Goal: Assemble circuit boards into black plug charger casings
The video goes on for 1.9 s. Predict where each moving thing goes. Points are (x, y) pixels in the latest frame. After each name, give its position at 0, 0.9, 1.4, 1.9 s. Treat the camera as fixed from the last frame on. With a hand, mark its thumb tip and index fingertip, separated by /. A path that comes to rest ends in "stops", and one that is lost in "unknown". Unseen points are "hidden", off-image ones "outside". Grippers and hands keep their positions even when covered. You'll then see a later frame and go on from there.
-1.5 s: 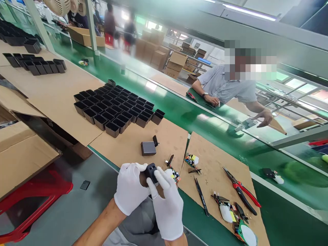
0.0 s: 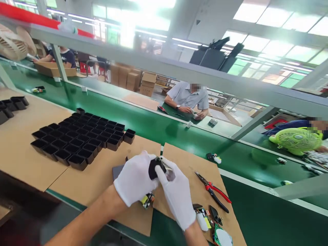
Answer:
black plug charger: (156, 168) (163, 132) (154, 132) (154, 132)
left hand: (153, 171)/(156, 163) (166, 128)/(163, 125) unknown
right hand: (157, 165)/(160, 158) (218, 129)/(211, 134) unknown

